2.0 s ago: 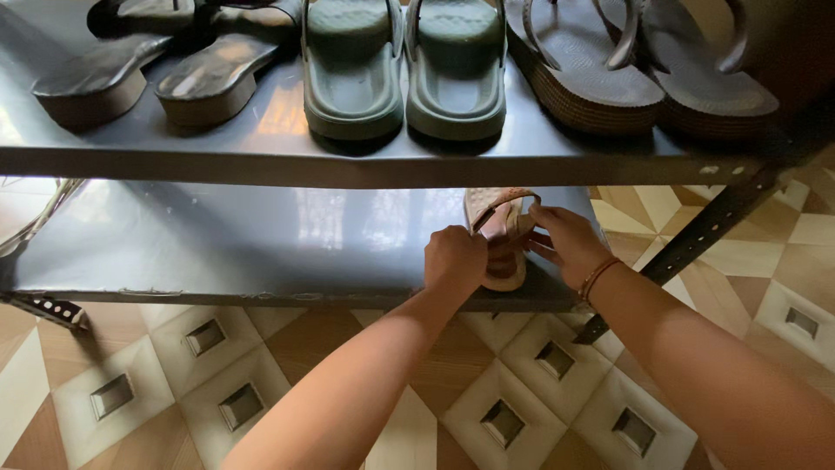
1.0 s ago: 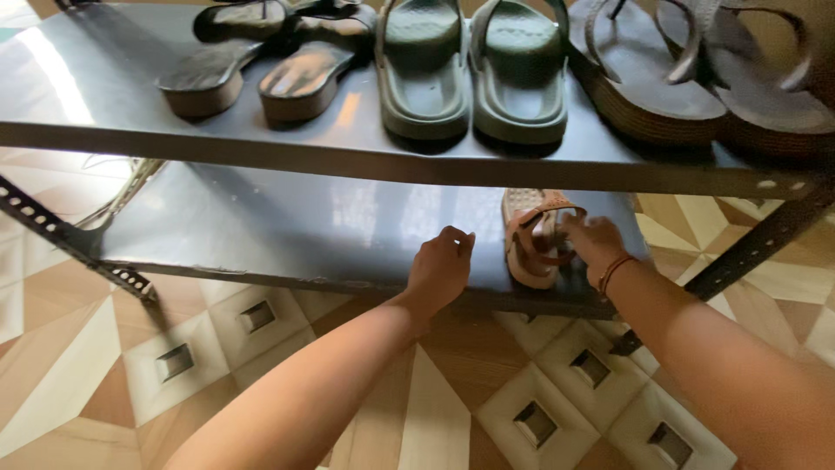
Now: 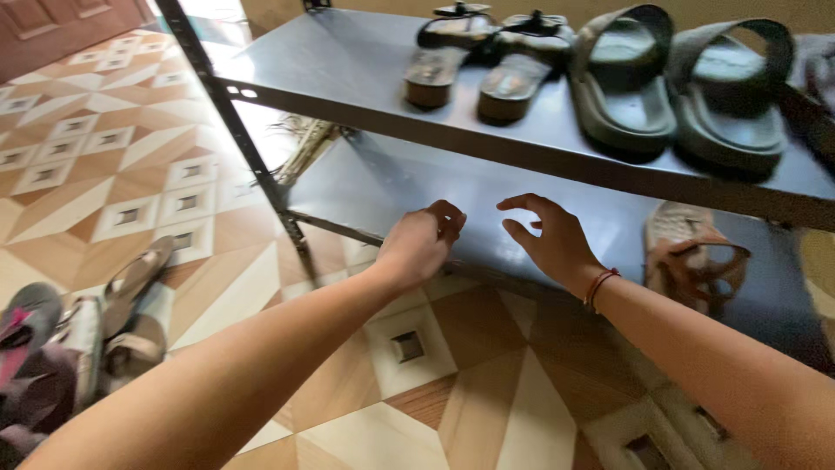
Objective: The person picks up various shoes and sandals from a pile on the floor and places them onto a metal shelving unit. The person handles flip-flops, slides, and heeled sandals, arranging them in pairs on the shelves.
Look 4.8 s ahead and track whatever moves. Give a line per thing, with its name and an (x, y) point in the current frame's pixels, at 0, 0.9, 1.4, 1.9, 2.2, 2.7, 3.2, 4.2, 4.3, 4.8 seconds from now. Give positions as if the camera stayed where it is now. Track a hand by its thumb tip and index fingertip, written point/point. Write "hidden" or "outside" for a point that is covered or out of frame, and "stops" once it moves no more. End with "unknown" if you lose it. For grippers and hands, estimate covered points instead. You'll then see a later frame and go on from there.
tan perforated slingback sandal: hidden outside outside outside outside outside outside (61, 321) (105, 312) (220, 312)
left hand: (458, 221)/(456, 221) (175, 299)/(171, 282) outside outside outside outside outside (95, 289)/(114, 300) (131, 286)/(150, 296) (237, 286)/(254, 295)
right hand: (506, 223)/(501, 209) (265, 301)/(263, 283) (95, 355)/(92, 338) (10, 391)/(15, 377) (23, 397)/(31, 383) (12, 405)/(22, 384) (26, 392)/(35, 370) (114, 366)/(143, 317) (137, 352)/(175, 310) (248, 334)/(260, 303)

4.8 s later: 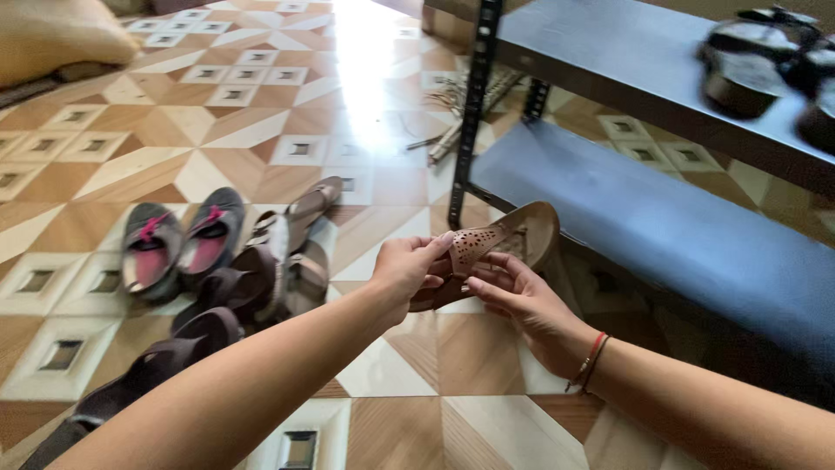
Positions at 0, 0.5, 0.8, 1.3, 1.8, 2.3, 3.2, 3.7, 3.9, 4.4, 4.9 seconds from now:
tan perforated slingback sandal: (480, 255) (619, 280) (708, 267) outside outside outside outside outside outside outside outside
left hand: (447, 235)/(450, 248) (545, 287)/(530, 284) (629, 319)/(585, 291) (745, 337)/(723, 339) outside outside outside outside outside outside outside
right hand: (477, 283)/(471, 257) (600, 299)/(594, 260) (694, 285)/(674, 252) (815, 337)/(834, 303) outside outside outside outside outside outside outside

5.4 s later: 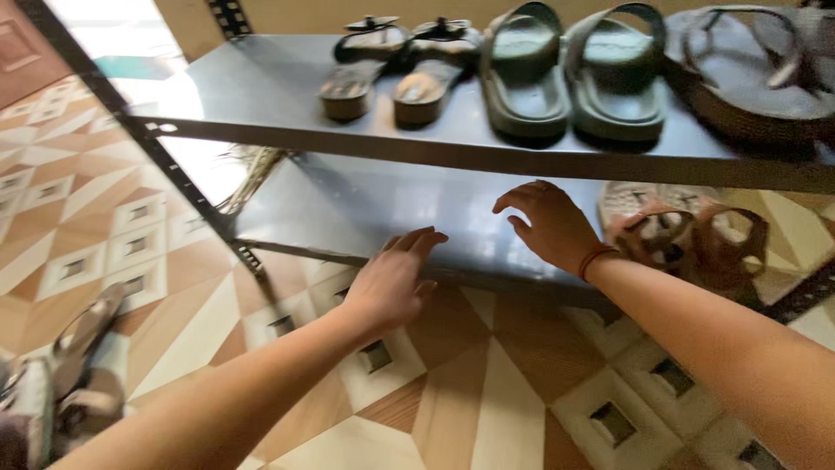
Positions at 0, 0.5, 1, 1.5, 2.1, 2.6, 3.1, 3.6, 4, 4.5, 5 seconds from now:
white double-buckle sandal: hidden hidden hidden hidden outside outside outside outside outside outside (121, 431)
left hand: (430, 285)/(442, 234) (269, 327)/(268, 278) (123, 396)/(115, 350) outside outside outside outside outside outside (99, 464)/(91, 465) (119, 412)/(107, 389)
right hand: (510, 220)/(500, 211) (356, 288)/(341, 278) (233, 357)/(214, 341) (121, 420)/(103, 401) outside outside outside outside (141, 456)/(149, 443) (148, 404)/(150, 383) (141, 413)/(173, 347)

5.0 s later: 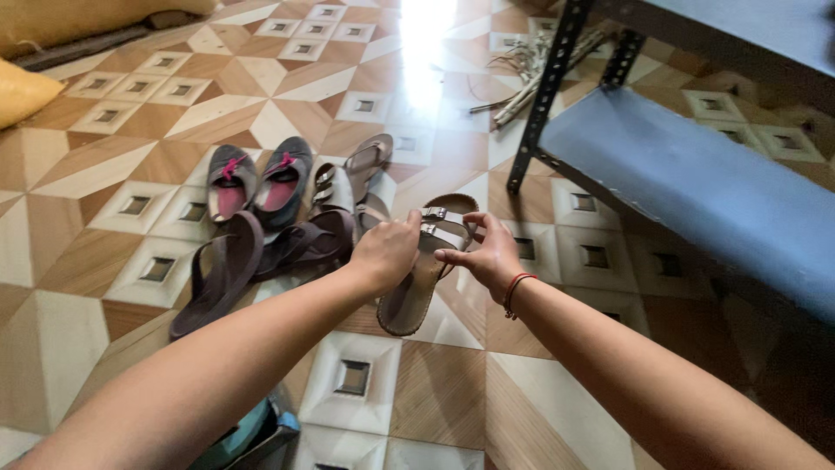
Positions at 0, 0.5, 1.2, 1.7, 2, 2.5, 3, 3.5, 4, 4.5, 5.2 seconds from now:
white double-buckle sandal: (428, 264) (506, 243) (661, 258) (756, 267) (823, 269) outside (829, 265) (805, 265) outside outside outside
left hand: (411, 247)/(409, 224) (489, 227)/(487, 197) (634, 234)/(627, 221) (730, 266)/(714, 235) (804, 303)/(774, 264) (815, 320)/(808, 274) (804, 314)/(799, 270) (776, 291)/(800, 247) (691, 228)/(699, 202) (583, 220)/(597, 207) (377, 195)/(388, 187)
right hand: (437, 258)/(465, 219) (510, 244)/(558, 202) (679, 247)/(700, 236) (773, 263)/(787, 254) (826, 269)/outside outside (830, 270)/outside (825, 277)/outside (792, 262)/outside (664, 251)/(685, 217) (517, 244)/(525, 222)

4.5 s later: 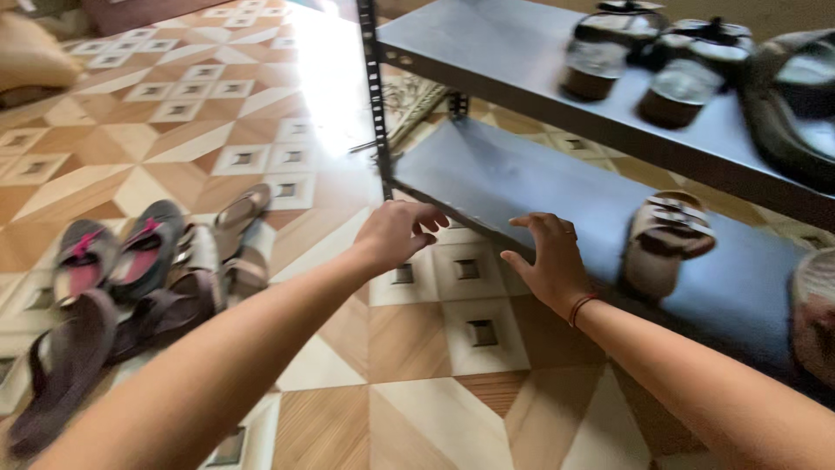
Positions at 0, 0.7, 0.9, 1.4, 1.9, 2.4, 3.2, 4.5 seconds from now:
white double-buckle sandal: (196, 258) (196, 258) (196, 258) (196, 258) (196, 258) (213, 266) (256, 259) (401, 254)
left hand: (429, 238)/(441, 224) (233, 244)/(245, 234) (187, 253)/(200, 244) (164, 273)/(167, 253) (190, 278)/(197, 253) (209, 276)/(199, 258) (253, 232)/(245, 224) (379, 239)/(376, 212)
right hand: (506, 254)/(515, 221) (378, 270)/(385, 248) (333, 275)/(339, 256) (247, 274)/(249, 259) (231, 305)/(226, 276) (250, 308)/(239, 294) (282, 277)/(298, 245) (432, 255)/(447, 236)

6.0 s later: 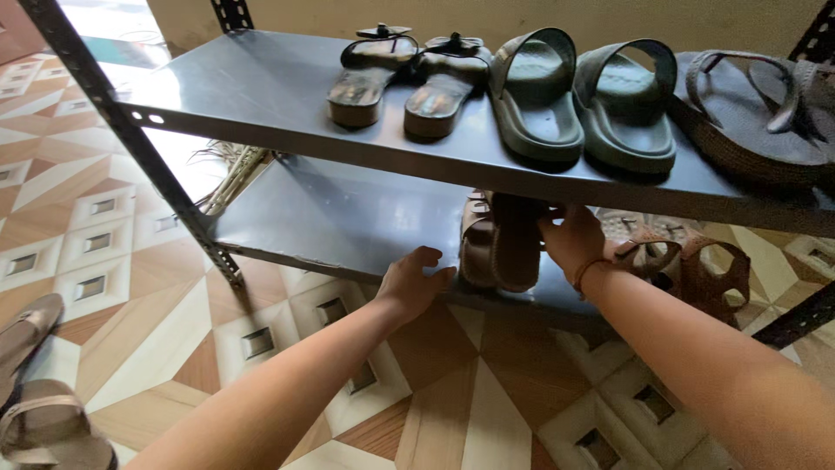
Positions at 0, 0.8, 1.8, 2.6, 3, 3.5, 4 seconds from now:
white double-buckle sandal: (478, 242) (492, 244) (504, 248) stops
white double-buckle sandal: (519, 242) (565, 260) (570, 260) (569, 260) (573, 250) (573, 250) hidden
left hand: (454, 269)/(437, 253) (471, 263)/(462, 248) (479, 267)/(475, 255) (462, 251)/(450, 245) (405, 252)/(395, 242) (295, 295)/(293, 281) (146, 353)/(150, 339)
right hand: (541, 216)/(547, 207) (591, 245)/(601, 235) (596, 243)/(597, 230) (563, 244)/(556, 225) (490, 235)/(489, 227) (382, 285)/(384, 271) (275, 357)/(273, 336)

